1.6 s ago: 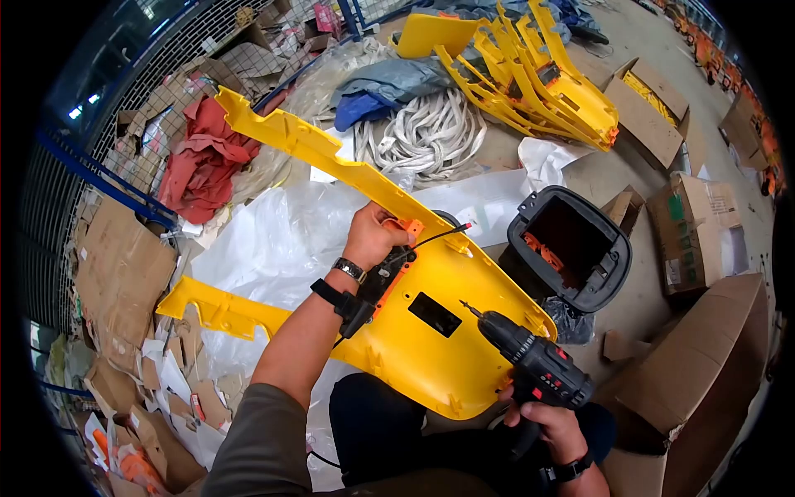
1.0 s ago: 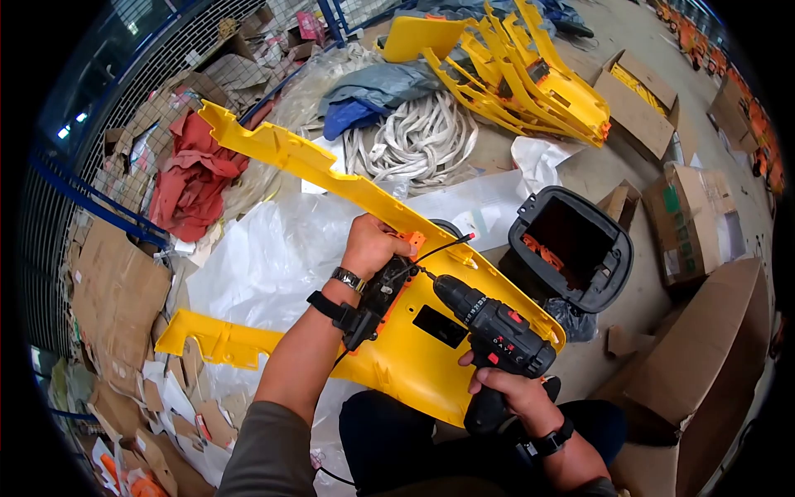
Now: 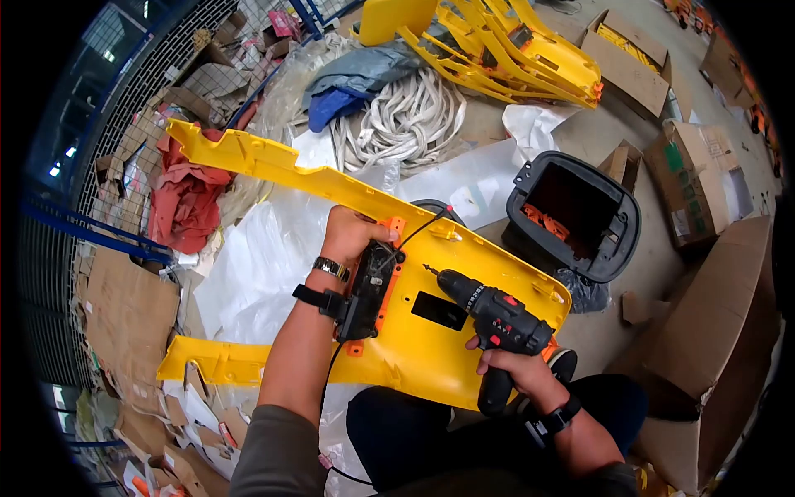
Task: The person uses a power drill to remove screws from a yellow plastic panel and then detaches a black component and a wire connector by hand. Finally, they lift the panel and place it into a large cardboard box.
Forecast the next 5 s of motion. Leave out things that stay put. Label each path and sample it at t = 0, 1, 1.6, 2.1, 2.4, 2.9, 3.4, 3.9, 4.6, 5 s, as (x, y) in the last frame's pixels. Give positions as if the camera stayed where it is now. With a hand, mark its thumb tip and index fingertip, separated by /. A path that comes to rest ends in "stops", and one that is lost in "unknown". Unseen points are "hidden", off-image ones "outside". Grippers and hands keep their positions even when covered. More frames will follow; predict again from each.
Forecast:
black cordless power drill: (502, 323) (500, 315) (505, 310) (510, 306) (496, 302) (480, 279) (479, 279) (468, 272) (460, 268) (458, 262)
left hand: (390, 234)/(390, 214) (378, 220)/(370, 216) (406, 217)/(411, 210) (382, 227)/(380, 220) (383, 230)/(381, 221) (386, 219)/(388, 209) (395, 215)/(397, 207) (403, 216)/(403, 212) stops
right hand: (487, 356)/(478, 327) (496, 340)/(478, 320) (497, 336)/(482, 320) (505, 331)/(488, 312) (484, 331)/(473, 312) (467, 315)/(459, 289) (463, 317)/(457, 288) (470, 312)/(467, 282) (468, 297)/(467, 272) (468, 298)/(463, 272)

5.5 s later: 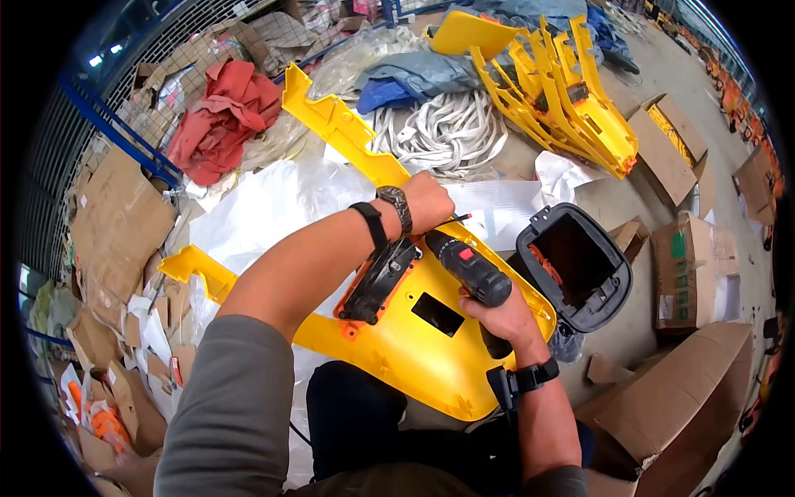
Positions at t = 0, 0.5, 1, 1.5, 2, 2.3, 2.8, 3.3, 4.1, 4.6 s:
yellow plastic panel: (417, 303) (424, 307) (429, 305) (419, 323) (428, 420) (432, 440) (442, 422) (451, 411) (438, 402) (437, 404)
black cordless power drill: (475, 272) (487, 290) (525, 239) (531, 256) (577, 414) (573, 447) (574, 428) (575, 417) (549, 456) (549, 451)
left hand: (427, 217)/(430, 215) (419, 211)/(403, 216) (435, 253)/(420, 234) (451, 240)/(449, 229) (495, 352)/(514, 312) (501, 378)/(516, 337) (505, 359)/(522, 326) (510, 342)/(517, 316) (501, 342)/(515, 314) (508, 343)/(516, 314)
right hand: (463, 302)/(465, 284) (469, 316)/(471, 304) (512, 264)/(513, 241) (509, 285)/(519, 255) (527, 436)/(558, 399) (520, 468)/(545, 444) (525, 451)/(548, 427) (530, 442)/(552, 417) (507, 484)/(527, 452) (507, 481)/(526, 447)

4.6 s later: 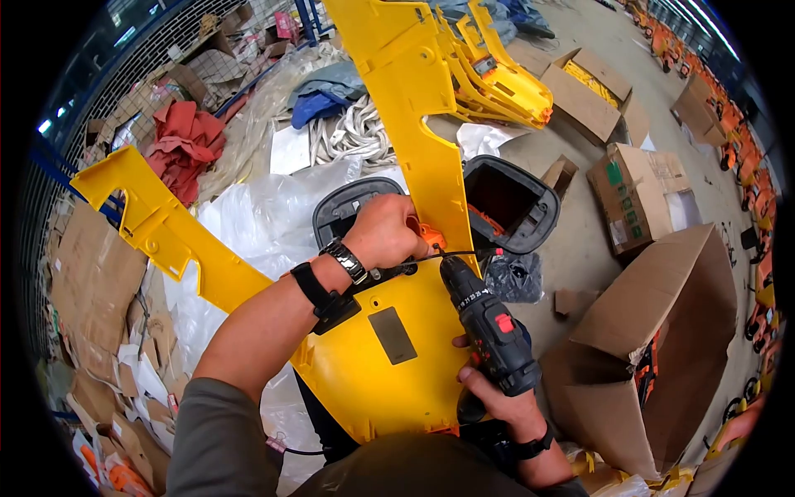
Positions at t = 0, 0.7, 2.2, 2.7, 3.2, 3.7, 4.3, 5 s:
yellow plastic panel: (383, 318) (381, 316) (368, 317) (362, 317) (360, 318) (358, 318) (366, 324) (374, 324)
black cordless power drill: (493, 333) (486, 330) (470, 328) (457, 318) (475, 297) (476, 291) (464, 331) (503, 347)
left hand: (425, 249)/(426, 226) (423, 249)/(429, 226) (408, 239)/(419, 222) (403, 230)/(410, 226) (401, 223)/(405, 221) (398, 219)/(400, 218) (408, 247)/(412, 233) (419, 242)/(417, 234)
right hand: (465, 373)/(468, 333) (468, 371)/(475, 334) (476, 359)/(480, 310) (469, 346)/(474, 303) (482, 336)/(483, 298) (475, 340)/(473, 300) (470, 360)/(472, 308) (484, 387)/(496, 349)

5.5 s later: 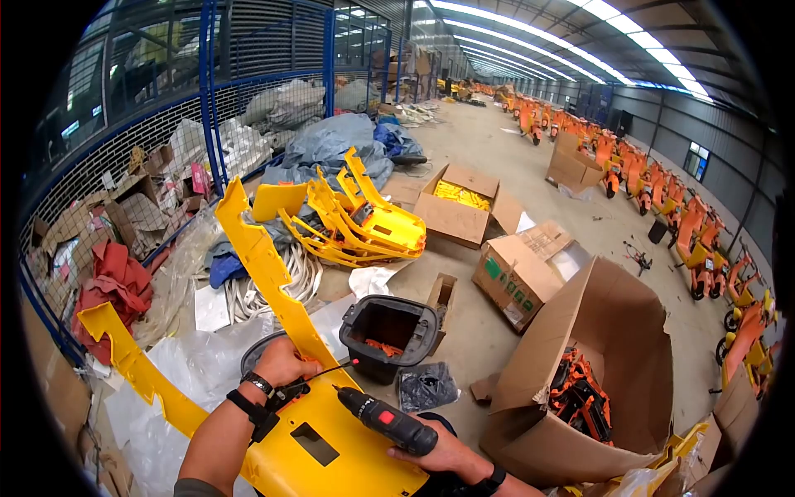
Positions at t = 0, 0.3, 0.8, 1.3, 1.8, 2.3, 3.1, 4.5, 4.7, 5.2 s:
black cordless power drill: (393, 422) (392, 421) (371, 411) (370, 411) (370, 410) (361, 411) (357, 397) (396, 400) stops
left hand: (318, 368)/(315, 362) (310, 378)/(318, 360) (308, 374)/(309, 359) (308, 373)/(305, 361) (308, 375)/(308, 360) (310, 374)/(308, 361) (306, 374)/(308, 361) (313, 372)/(305, 358) (314, 376)/(310, 354) (289, 405)/(260, 355)
right hand: (387, 453)/(389, 429) (390, 450)/(391, 423) (373, 439)/(371, 409) (373, 431)/(367, 401) (379, 427)/(368, 394) (384, 414)/(366, 387) (371, 412)/(355, 382) (393, 430)/(386, 403) stops

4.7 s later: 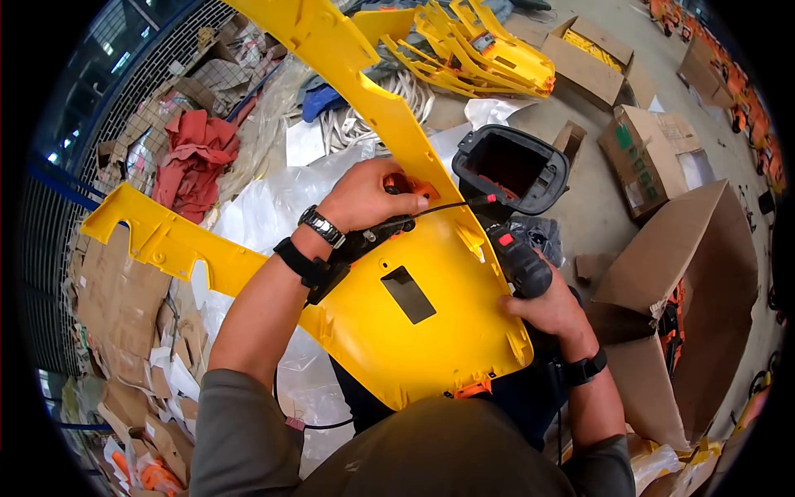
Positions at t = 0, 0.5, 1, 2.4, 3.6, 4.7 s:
yellow plastic panel: (395, 277) (400, 280) (404, 282) (383, 273) (378, 274) (325, 217)
black cordless power drill: (520, 261) (518, 265) (521, 266) hidden hidden (606, 285)
left hand: (422, 210)/(419, 181) (382, 247)/(350, 179) (380, 249)/(370, 183) (360, 248)/(337, 192) (360, 250)/(339, 193) (285, 214)/(268, 183)
right hand: (504, 301)/(507, 260) (503, 301)/(511, 256) (502, 302)/(519, 260) (426, 307)/(423, 275) (430, 286)/(418, 250) (587, 311)/(587, 280)

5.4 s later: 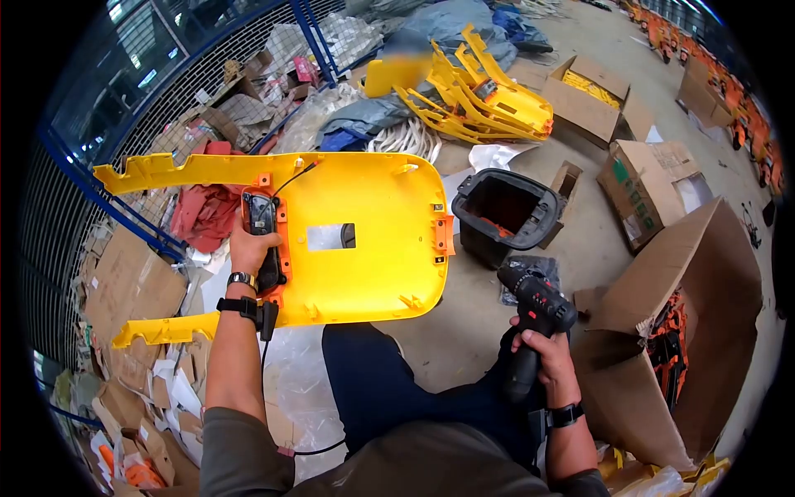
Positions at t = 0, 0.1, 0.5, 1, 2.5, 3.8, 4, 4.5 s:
yellow plastic panel: (313, 236) (315, 233) (323, 224) (329, 226) (375, 196) (273, 256) stops
black cordless power drill: (538, 308) (538, 306) (495, 300) (458, 328) (488, 335) hidden hidden hidden
left hand: (278, 236)/(256, 212) (280, 231)/(259, 205) (288, 220)/(266, 197) (303, 220)/(287, 198) (275, 280)/(312, 279) (245, 294)/(253, 286) stops
right hand: (523, 333)/(526, 308) (526, 334)/(527, 307) (484, 318)/(489, 298) (465, 340)/(463, 330) (475, 235)/(478, 209) (420, 287)/(421, 287) (411, 279)/(413, 278) (419, 284)/(421, 285)

